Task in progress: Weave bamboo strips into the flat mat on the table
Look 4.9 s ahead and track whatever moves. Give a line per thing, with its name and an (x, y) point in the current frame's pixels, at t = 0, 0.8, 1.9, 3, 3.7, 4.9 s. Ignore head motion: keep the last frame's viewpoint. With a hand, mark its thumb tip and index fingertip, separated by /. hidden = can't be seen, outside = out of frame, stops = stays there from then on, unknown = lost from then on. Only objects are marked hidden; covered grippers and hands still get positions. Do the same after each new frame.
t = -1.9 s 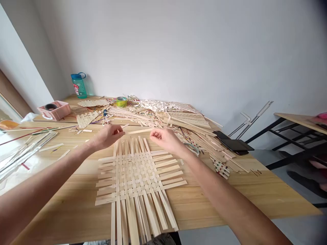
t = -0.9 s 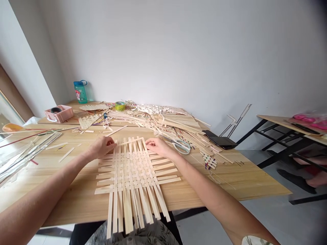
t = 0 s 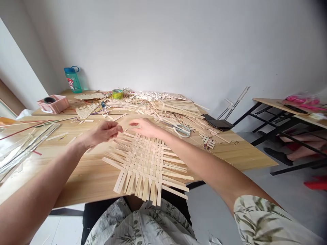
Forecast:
left hand: (120, 127)/(120, 134) (129, 132)/(131, 131) (135, 141)/(138, 141) (135, 141)/(138, 140) (135, 141)/(139, 139) (127, 140)/(129, 140)
right hand: (132, 130)/(127, 127) (157, 165)/(149, 152) (147, 147)/(146, 144) (146, 145)/(143, 143) (146, 144)/(143, 142) (155, 140)/(153, 142)

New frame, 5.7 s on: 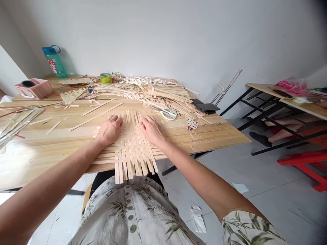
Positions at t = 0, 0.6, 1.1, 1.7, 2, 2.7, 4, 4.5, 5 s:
woven bamboo mat: (132, 144) (133, 143) (134, 143) (134, 142) (134, 143) (133, 143) (132, 154) stops
long flat bamboo strip: (96, 117) (96, 117) (96, 117) (96, 117) (96, 117) (96, 117) (96, 117) (96, 117) (81, 117)
left hand: (117, 125)/(121, 126) (118, 125)/(122, 127) (118, 125)/(123, 126) (119, 125)/(124, 127) (121, 126)/(126, 127) (122, 125)/(126, 127) (107, 115)/(110, 114) (95, 119)/(97, 119) (87, 116)/(91, 115)
right hand: (144, 124)/(140, 127) (143, 125)/(140, 127) (143, 125)/(140, 127) (142, 125)/(136, 127) (141, 126)/(135, 127) (142, 127)/(136, 127) (135, 111)/(132, 109) (121, 107)/(120, 102) (123, 103)/(123, 99)

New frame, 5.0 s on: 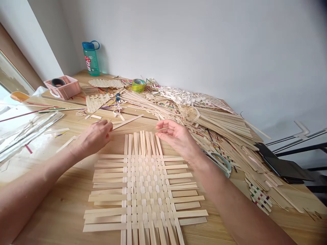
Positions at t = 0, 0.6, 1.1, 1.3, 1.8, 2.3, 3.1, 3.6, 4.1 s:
woven bamboo mat: (147, 191) (147, 191) (147, 191) (147, 191) (153, 197) (152, 195) (150, 194) (150, 196) (150, 199)
long flat bamboo strip: (97, 135) (126, 132) (88, 132) (82, 132) (92, 134) (93, 128) (103, 130) (104, 135) hidden
left hand: (105, 134)/(109, 133) (121, 139)/(127, 135) (105, 136)/(90, 140) (98, 137)/(82, 139) (120, 137)/(108, 143) (114, 129)/(108, 134) (115, 129)/(103, 137) (118, 134)/(103, 140) unknown
right hand: (156, 135)/(157, 127) (154, 128)/(153, 137) (156, 146)/(162, 147) (152, 144)/(154, 140) (174, 153)/(160, 147) (169, 153)/(159, 156) (164, 149)/(157, 149) unknown

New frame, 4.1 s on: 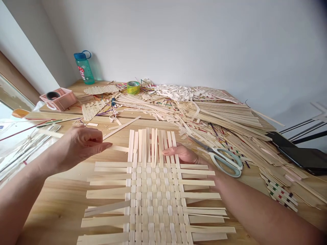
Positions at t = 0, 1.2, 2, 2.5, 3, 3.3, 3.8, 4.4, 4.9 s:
woven bamboo mat: (157, 206) (155, 207) (154, 209) (151, 212) (153, 212) (151, 215) (149, 209) (151, 211) (149, 213)
right hand: (162, 153)/(155, 153) (158, 154)/(152, 155) (161, 143)/(147, 140) (135, 144)/(134, 138) (139, 143)/(138, 144) (137, 145)/(138, 146) (160, 140)/(153, 144) (154, 158)/(149, 154) (153, 160)/(149, 158)

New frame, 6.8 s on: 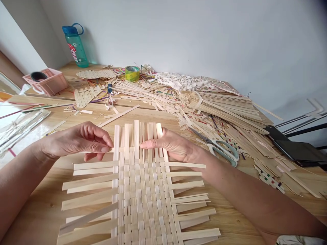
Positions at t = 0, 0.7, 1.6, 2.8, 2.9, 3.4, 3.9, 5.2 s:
long flat bamboo strip: (95, 151) (97, 150) (99, 150) (100, 150) (100, 151) (102, 151) (104, 151) (104, 152)
left hand: (108, 150)/(112, 151) (109, 148)/(112, 151) (114, 150)/(116, 151) (112, 152)/(114, 155) (111, 152)/(114, 155) (112, 152)/(114, 156) (115, 153)/(108, 161) (117, 153)/(117, 154)
right hand: (141, 147)/(133, 136) (141, 146)/(135, 141) (142, 147)/(139, 144) (142, 149)/(137, 142) (142, 147)/(140, 144) (140, 144)/(139, 143) (143, 146)/(141, 142) (143, 144)/(138, 141)

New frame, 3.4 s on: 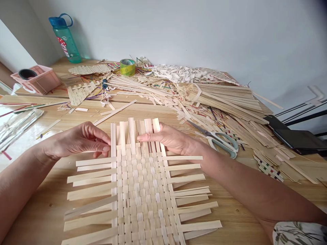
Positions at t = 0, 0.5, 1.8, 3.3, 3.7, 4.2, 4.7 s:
long flat bamboo strip: (98, 149) (101, 149) (101, 150) (104, 150) stops
left hand: (109, 150)/(111, 154) (112, 150)/(106, 159) (113, 151)/(115, 152) (108, 150)/(115, 146) (108, 150)/(117, 144) (107, 149)/(113, 144) (108, 149)/(112, 145)
right hand: (138, 140)/(136, 139) (140, 142)/(138, 138) (140, 140)/(135, 137) (141, 140)/(140, 137) (141, 137)/(140, 135) (141, 136)/(139, 133) (142, 136)/(143, 132)

